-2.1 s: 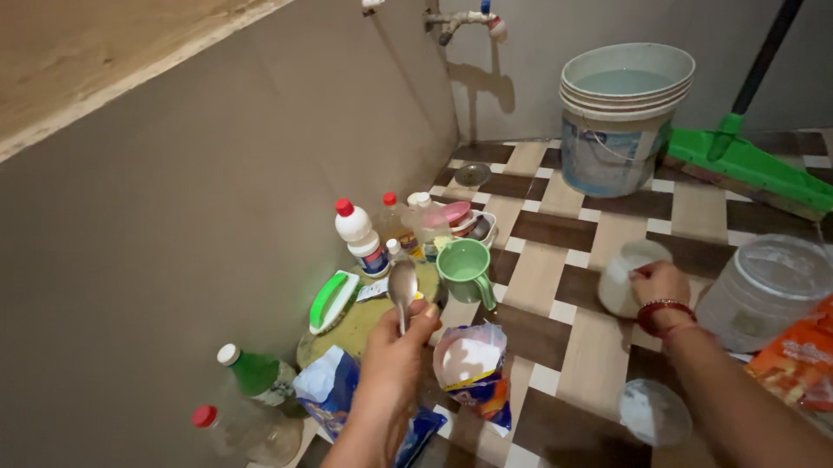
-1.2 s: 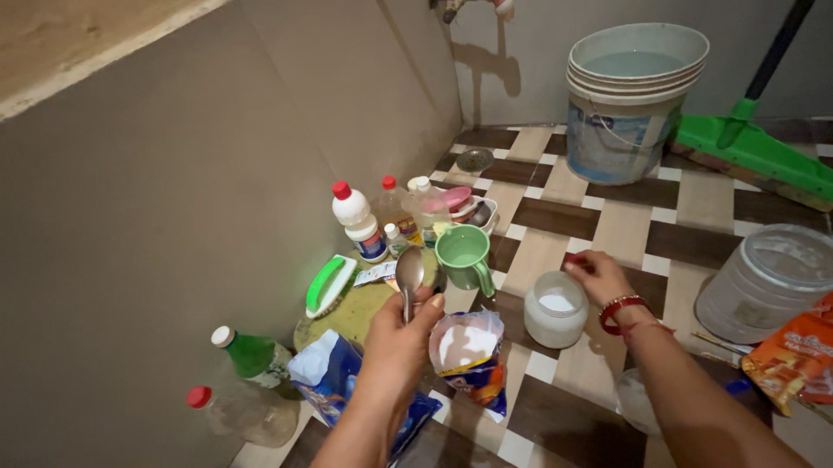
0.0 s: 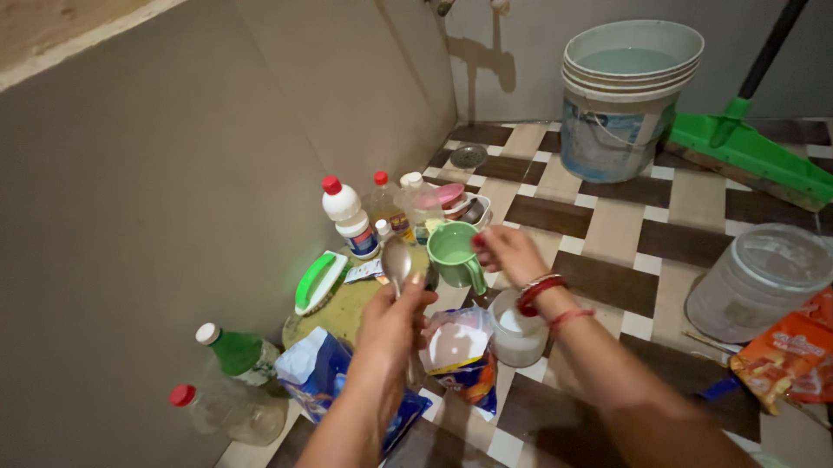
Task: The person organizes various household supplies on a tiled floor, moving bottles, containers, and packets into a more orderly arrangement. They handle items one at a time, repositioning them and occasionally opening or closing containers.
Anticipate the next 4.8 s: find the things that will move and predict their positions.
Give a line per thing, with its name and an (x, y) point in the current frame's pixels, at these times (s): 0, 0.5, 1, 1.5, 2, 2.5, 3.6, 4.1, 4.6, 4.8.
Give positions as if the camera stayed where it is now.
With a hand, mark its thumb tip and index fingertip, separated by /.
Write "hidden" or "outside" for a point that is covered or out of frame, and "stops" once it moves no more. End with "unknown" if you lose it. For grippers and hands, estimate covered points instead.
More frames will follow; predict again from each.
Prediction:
steel spoon: (396, 273) (342, 284) (353, 263) (393, 245) (423, 253) (459, 304) (462, 331) (498, 299) (536, 279) (528, 285)
left hand: (417, 278)/(427, 293) (329, 257)/(362, 265) (292, 272)/(335, 250) (326, 259)/(335, 252) (359, 257)/(352, 260) (323, 238)/(296, 236) (295, 242)/(282, 237) (331, 241)/(321, 230) (339, 243)/(335, 232) (343, 242)/(339, 232)
right hand: (486, 230)/(476, 243) (382, 266)/(368, 293) (420, 254)/(408, 251) (450, 200)/(433, 209) (464, 206)/(447, 218) (461, 268)/(458, 280) (488, 297)/(478, 307) (530, 267)/(514, 279) (572, 242)/(558, 254) (547, 255)/(537, 266)

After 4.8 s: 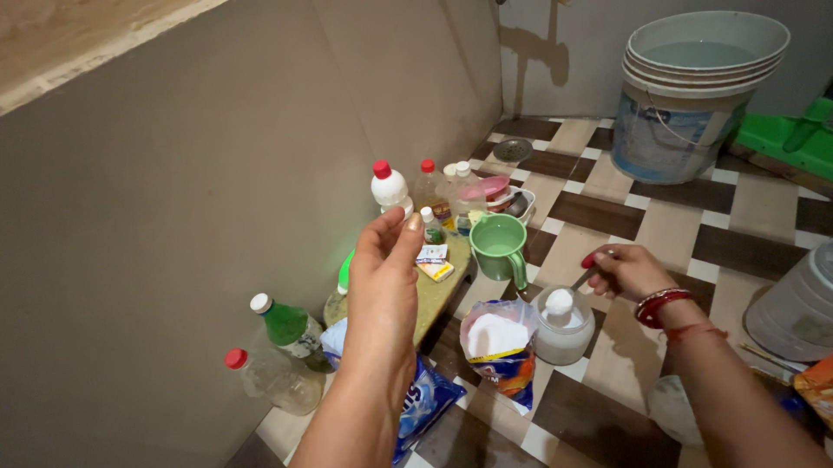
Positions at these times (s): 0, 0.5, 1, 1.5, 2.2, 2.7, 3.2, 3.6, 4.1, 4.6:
steel spoon: (577, 285) (568, 282) (580, 268) (597, 247) hidden hidden hidden (539, 260) hidden hidden
orange and blue No-1 detergent packet: (500, 350) (500, 350) (509, 332) (503, 337) (507, 337) (489, 336) (444, 258) (431, 259) (443, 263) (488, 301)
left hand: (414, 218)/(405, 210) (437, 235)/(429, 226) (535, 356)/(514, 328) (523, 364)/(511, 362) (494, 333)/(482, 313) (447, 328)/(423, 301) (366, 304)/(398, 309) (368, 283)/(395, 275) (358, 273)/(385, 274) (347, 250)/(373, 247)
right hand: (600, 256)/(588, 266) (585, 244)/(579, 254) (605, 226)/(595, 242) (621, 212)/(610, 226) (508, 384)/(515, 355) (496, 324)/(501, 315) (510, 187)/(496, 192) (484, 207)/(482, 219) (459, 216)/(466, 212) (493, 311)/(502, 309)

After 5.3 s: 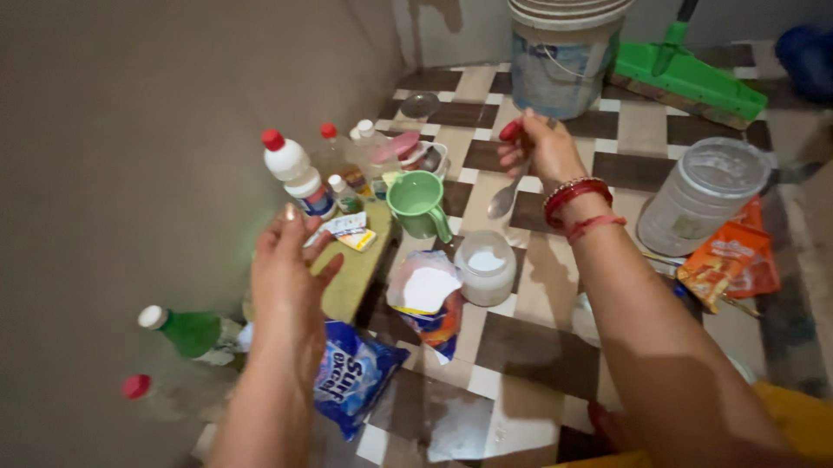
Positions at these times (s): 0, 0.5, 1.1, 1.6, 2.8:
steel spoon: (513, 186) (547, 195) hidden hidden hidden
large clear plastic jar: (700, 198) (700, 198) (626, 151) (523, 151) (514, 210)
blue Surf Excel detergent packet: (349, 374) (349, 374) (349, 374) (349, 374) (287, 377)
left hand: (289, 212)/(300, 212) (301, 213)/(295, 208) (332, 213)/(326, 201) (314, 216)/(311, 203) (261, 351)/(260, 343)
right hand: (531, 112)/(510, 138) (571, 116)/(549, 156) (612, 158)/(611, 163) (524, 180)/(524, 173) (296, 312)/(316, 307)

